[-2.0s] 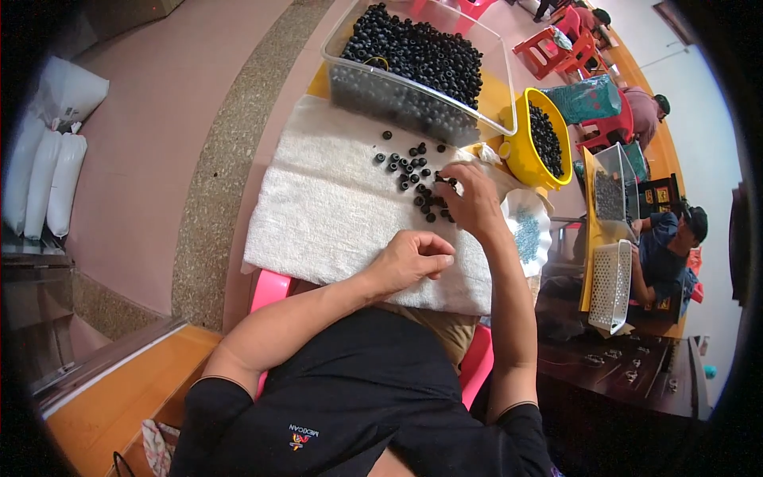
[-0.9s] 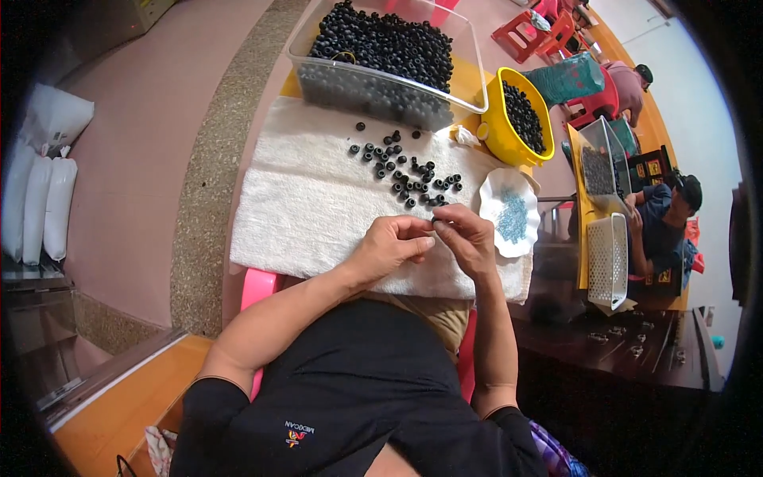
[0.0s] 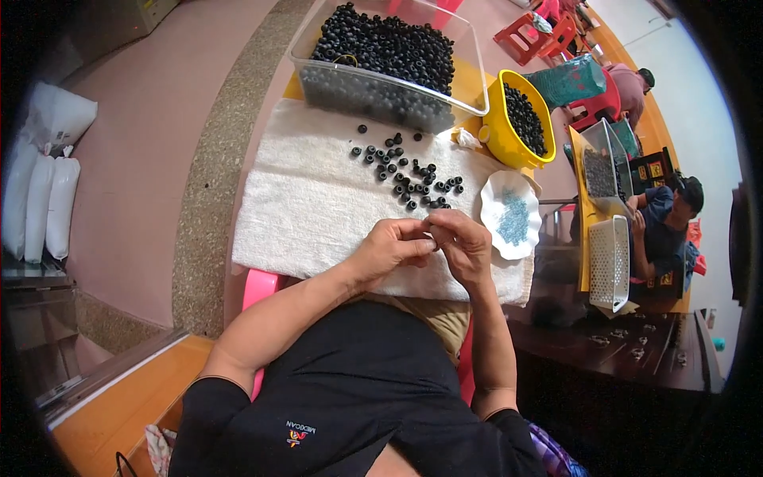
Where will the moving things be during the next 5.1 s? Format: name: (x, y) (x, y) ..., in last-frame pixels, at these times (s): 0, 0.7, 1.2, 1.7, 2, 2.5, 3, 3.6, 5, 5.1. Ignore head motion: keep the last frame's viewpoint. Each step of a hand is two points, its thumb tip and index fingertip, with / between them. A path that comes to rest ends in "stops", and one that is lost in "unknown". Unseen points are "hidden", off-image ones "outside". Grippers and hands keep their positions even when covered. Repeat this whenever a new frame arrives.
black plastic bead: (428, 231) (434, 237) (436, 243) stops
right hand: (434, 230)/(432, 220) (440, 238)/(441, 230) (441, 248)/(439, 241) (442, 254)/(442, 250) (442, 254)/(441, 251) (442, 255)/(439, 252) (439, 252)/(437, 246) (441, 248)/(440, 235) (429, 253)/(449, 225) (429, 253)/(448, 225)

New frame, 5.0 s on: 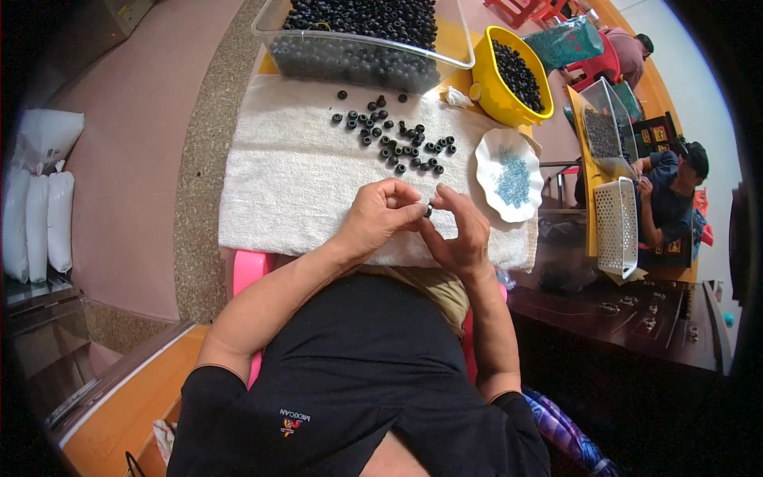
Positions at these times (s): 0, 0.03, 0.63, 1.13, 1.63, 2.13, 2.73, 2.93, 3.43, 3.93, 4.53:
black plastic bead: (428, 211) (428, 211) (426, 209) (438, 197) hidden hidden hidden hidden hidden hidden hidden
right hand: (423, 218)/(440, 186) (423, 219)/(440, 186) (422, 217)/(440, 188) (434, 204)/(444, 185) (528, 90)/(534, 79) (403, 130)/(405, 125) (434, 158)/(431, 147) (438, 197)/(434, 182) (441, 177)/(442, 165) (432, 199)/(429, 181) (420, 211)/(420, 193)

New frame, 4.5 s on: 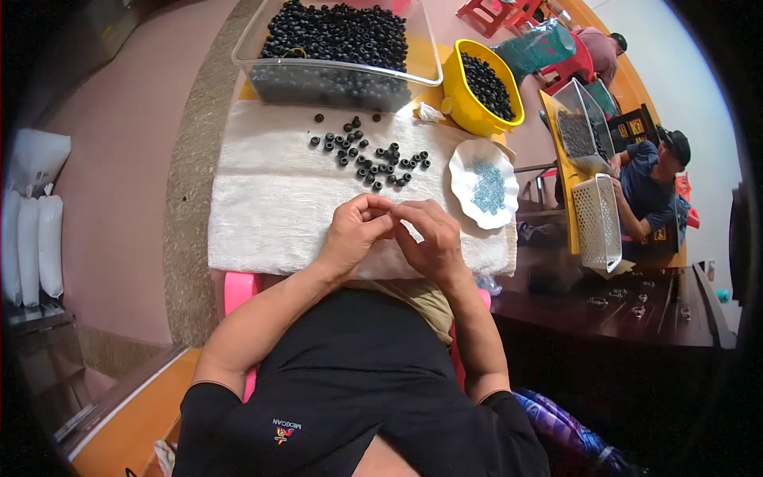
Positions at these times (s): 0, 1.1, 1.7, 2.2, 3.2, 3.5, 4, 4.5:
left hand: (393, 215)/(393, 207) (394, 216)/(393, 208) (398, 218)/(397, 211) (401, 224)/(405, 218) (393, 212)/(393, 206) stops
right hand: (399, 225)/(397, 209) (475, 186)/(468, 178) (424, 210)/(424, 204) (409, 223)/(408, 220) (419, 210)/(413, 200) (416, 210)/(412, 205) (417, 213)/(416, 211) (419, 218)/(414, 215)

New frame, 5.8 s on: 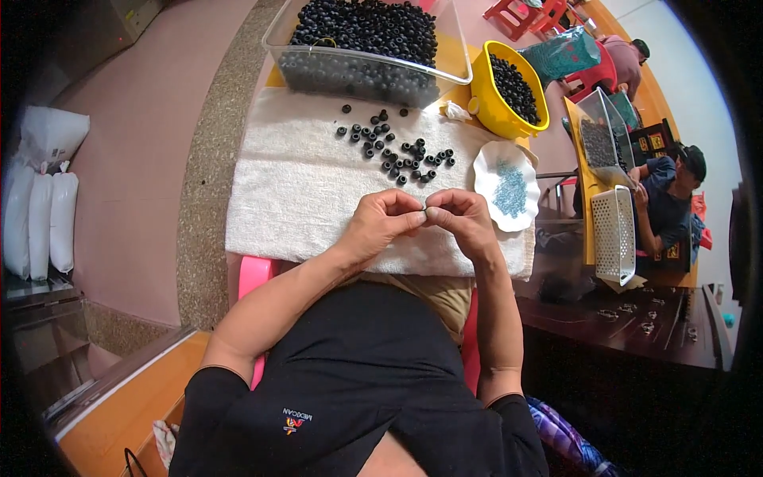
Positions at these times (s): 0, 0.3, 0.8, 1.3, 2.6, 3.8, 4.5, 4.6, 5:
left hand: (420, 217)/(421, 210) (419, 216)/(420, 209) (418, 212)/(418, 204) (418, 214)/(420, 205) (413, 203)/(422, 215) (418, 208)/(423, 210) stops
right hand: (430, 212)/(428, 206) (429, 216)/(426, 211) (421, 221)/(427, 199) (422, 223)/(427, 198) (420, 215)/(427, 195) (447, 153)/(447, 141) (437, 177)/(428, 168) (436, 176)/(429, 167) (427, 159)/(419, 144)

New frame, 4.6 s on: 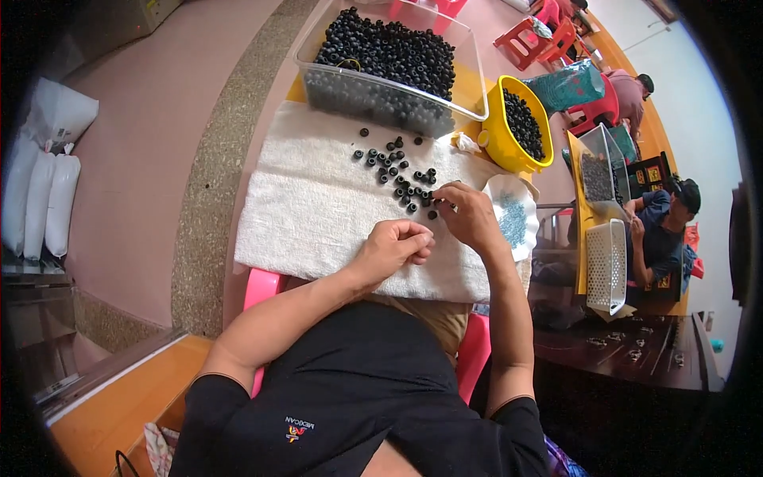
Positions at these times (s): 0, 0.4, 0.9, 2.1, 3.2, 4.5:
right hand: (444, 205)/(438, 196) (437, 188)/(430, 173) (442, 202)/(435, 196) (431, 250)/(435, 232) (423, 108)/(411, 92) (407, 99)/(397, 83)

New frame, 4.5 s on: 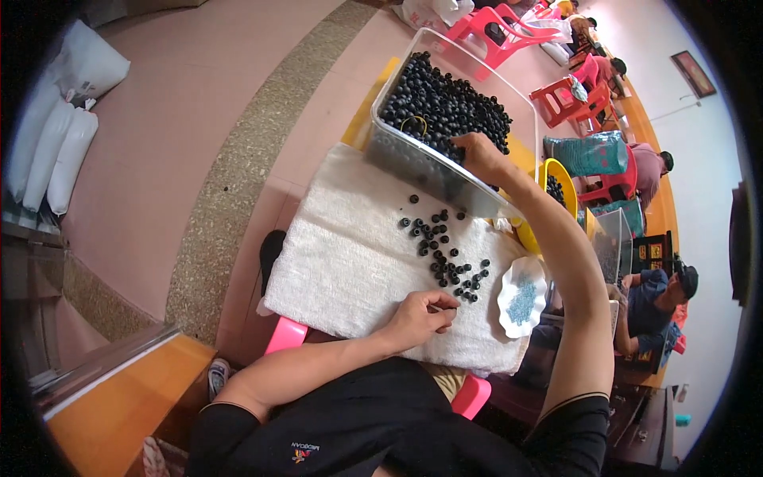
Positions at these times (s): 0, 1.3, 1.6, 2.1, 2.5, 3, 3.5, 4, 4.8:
handful of black beads: (460, 150) (413, 271) (413, 266) (419, 266) (433, 271) stops
handful of black beads: hidden hidden hidden hidden hidden hidden hidden (450, 148) (515, 147)
left hand: (454, 314)/(458, 308) (418, 268)/(413, 247) (420, 269)/(413, 247) (426, 275)/(414, 249) (427, 275)/(412, 245) (427, 277)/(411, 249) (431, 280)/(414, 251) (428, 274)/(415, 250) (427, 263)/(419, 246)
right hand: (456, 164)/(448, 143) (414, 269)/(419, 258) (417, 273)/(422, 258) (419, 269)/(429, 249) (483, 231)/(493, 220) (459, 168)/(457, 167) (449, 164)/(452, 156) (444, 165)/(452, 161) (499, 141)/(500, 143)

